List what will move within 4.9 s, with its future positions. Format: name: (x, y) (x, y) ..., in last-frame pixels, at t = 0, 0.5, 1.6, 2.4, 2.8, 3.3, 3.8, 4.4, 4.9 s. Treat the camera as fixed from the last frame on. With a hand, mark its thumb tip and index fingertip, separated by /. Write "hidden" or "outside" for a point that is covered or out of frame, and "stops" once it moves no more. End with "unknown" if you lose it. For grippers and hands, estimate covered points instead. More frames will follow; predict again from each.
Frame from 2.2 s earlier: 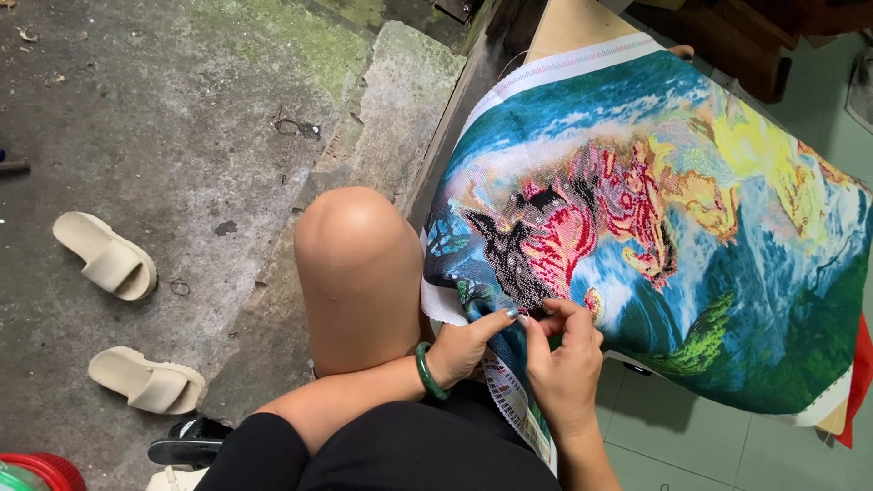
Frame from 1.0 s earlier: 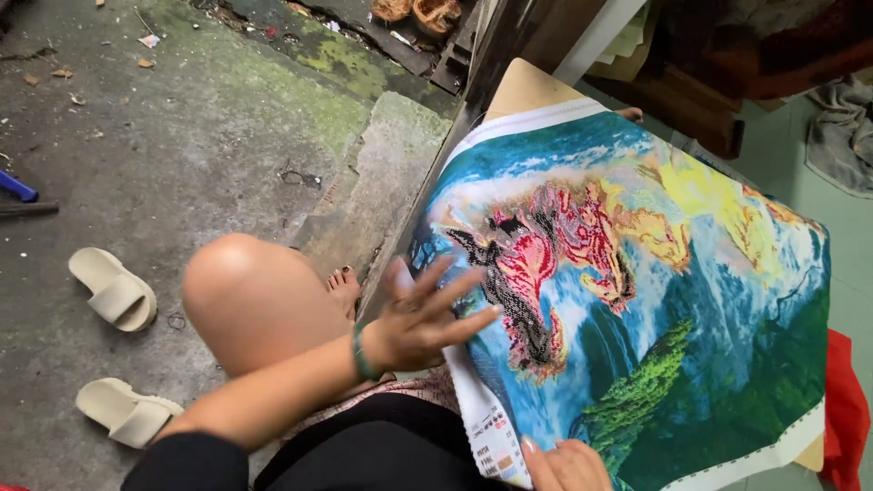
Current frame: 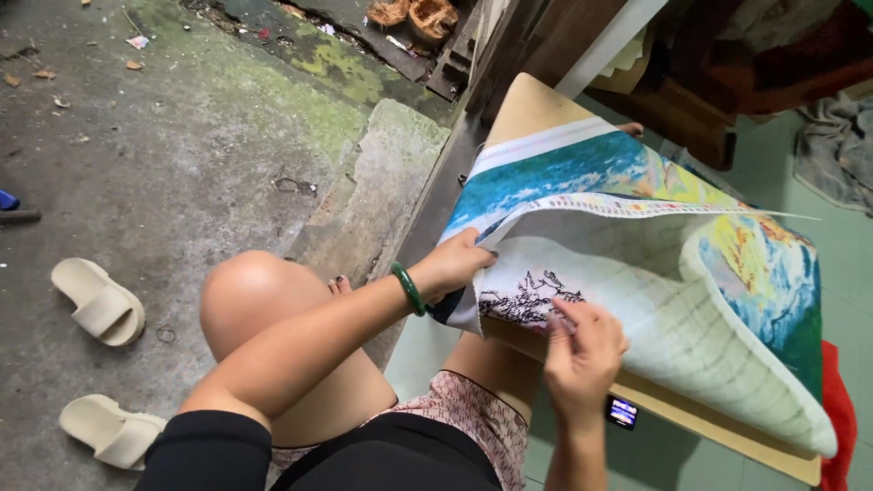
left hand: (492, 258)/(489, 255) (496, 266)/(491, 264) (499, 297)/(504, 276) (505, 274)/(521, 260) (505, 309)/(506, 285) (505, 306)/(504, 281) (501, 302)/(499, 283) (502, 302)/(505, 278) (502, 303)/(506, 279)
right hand: (553, 314)/(555, 301) (544, 308)/(538, 311) (537, 331)/(542, 323) (528, 330)/(530, 322) (527, 330)/(527, 320) (523, 327)/(520, 319) stops

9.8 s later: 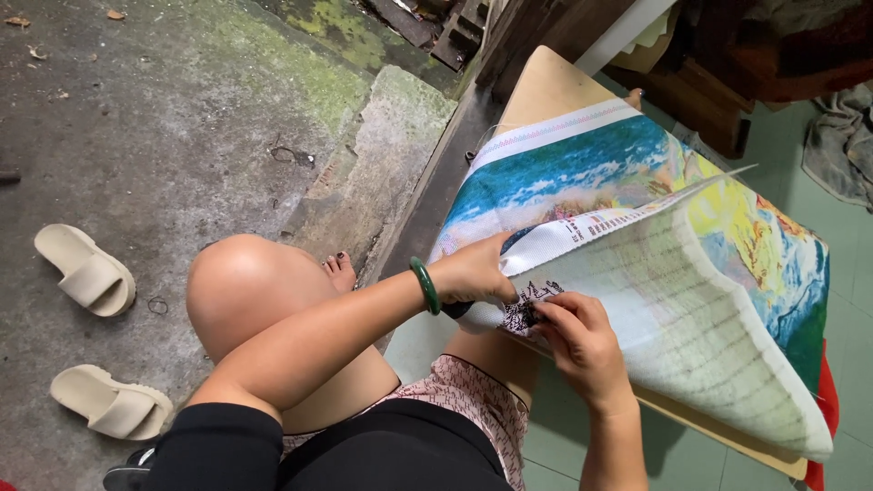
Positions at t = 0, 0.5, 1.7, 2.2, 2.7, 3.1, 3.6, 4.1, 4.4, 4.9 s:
colorful horse cross-stitch canvas: (637, 256) (637, 255) (632, 259) (638, 267) (640, 271) (644, 273) (693, 275) (687, 256) (634, 313) (625, 310)
left hand: (515, 297)/(525, 248) (526, 300)/(529, 252) (521, 301)/(526, 234) (522, 300)/(529, 241) (511, 302)/(527, 246) (519, 282)/(524, 254) (557, 245)/(554, 211) (574, 243)/(564, 205) (451, 384)/(525, 364) (436, 393)/(508, 392)
right hand: (539, 325)/(538, 303) (535, 312)/(533, 293) (523, 306)/(521, 287) (523, 294)/(525, 292) (768, 319)/(734, 309) (687, 421)/(691, 423) (571, 406)/(569, 404) (543, 353)/(544, 345) (539, 363)/(543, 352) outside

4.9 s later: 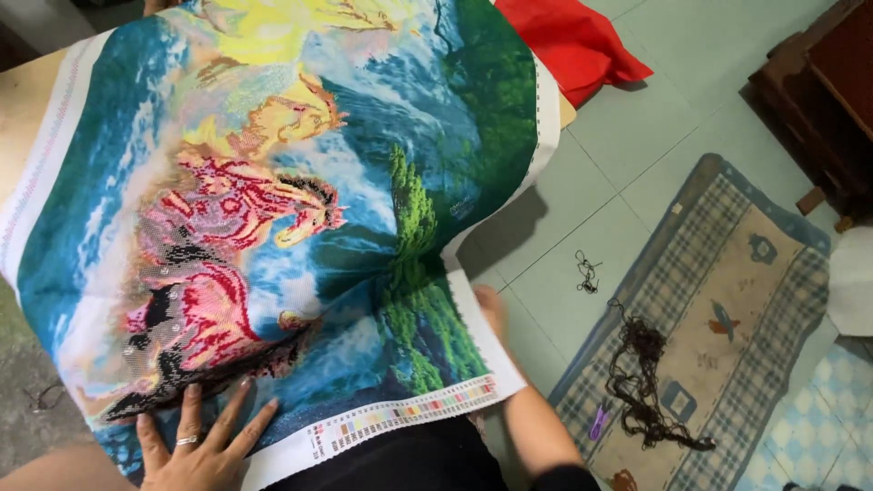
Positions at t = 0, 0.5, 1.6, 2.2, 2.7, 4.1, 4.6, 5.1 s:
colorful horse cross-stitch canvas: (300, 211) (276, 199) stops
strand of black thread: (587, 273) (589, 274) (186, 408) (20, 360) (20, 455) (94, 388) outside outside
left hand: (251, 459)/(272, 401) (221, 470)/(231, 422) (312, 414)/(335, 338) outside (73, 417)/(70, 431) outside outside outside
right hand: (501, 304)/(502, 298) (585, 293)/(601, 283) (331, 314)/(339, 320) (531, 237)/(530, 231) (265, 335)/(236, 272) (391, 223)/(371, 218) (26, 408)/outside (9, 408)/outside

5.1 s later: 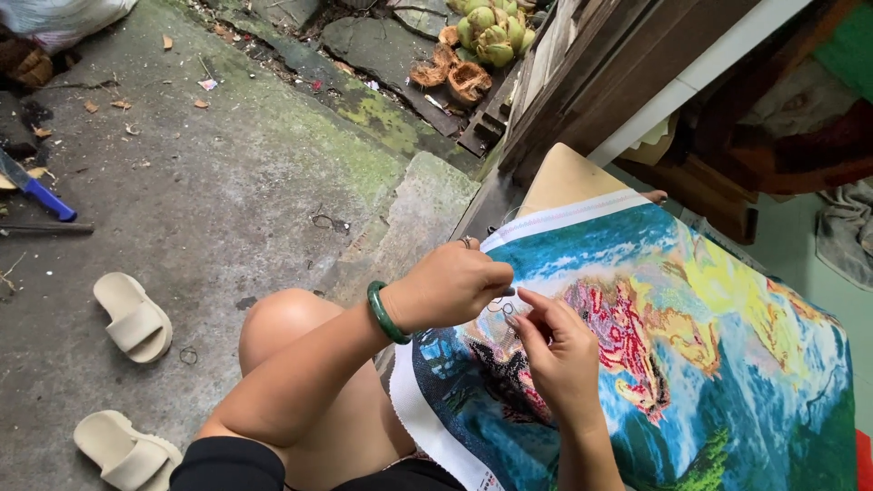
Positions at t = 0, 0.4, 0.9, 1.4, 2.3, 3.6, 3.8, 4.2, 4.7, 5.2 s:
strand of black thread: (503, 310) (512, 312) (523, 306) (546, 297) (592, 312) (665, 291) (585, 327) (559, 316) (548, 319) (537, 309)
left hand: (509, 286)/(484, 291) (512, 292)/(491, 295) (459, 302)/(455, 306) (446, 302)/(451, 311) (583, 336)/(590, 304) (508, 329)/(514, 333) (544, 290)/(560, 263) (557, 304)/(569, 296) (555, 304)/(553, 307) (543, 286)/(537, 293)
right hand: (516, 318)/(517, 292) (529, 307)/(523, 293) (564, 298)/(560, 288) (644, 301)/(643, 294) (622, 297)/(620, 290) (715, 288)/(704, 286) (610, 298)/(602, 294) (566, 310)/(565, 302) (560, 312)/(565, 293) (550, 308)/(549, 300)

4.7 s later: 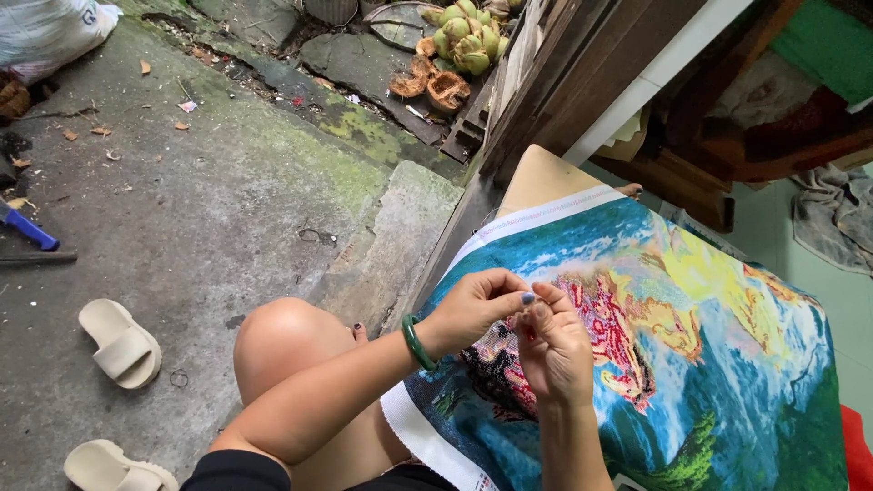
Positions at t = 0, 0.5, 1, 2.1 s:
strand of black thread: (525, 314) (515, 305) (510, 301) (514, 310)
left hand: (530, 298)/(528, 302) (518, 282)/(513, 289) (516, 272)/(516, 274) (516, 284)/(514, 284)
right hand: (537, 306)/(541, 288) (527, 303)/(526, 296) (542, 313)/(549, 325) (531, 304)/(533, 298)

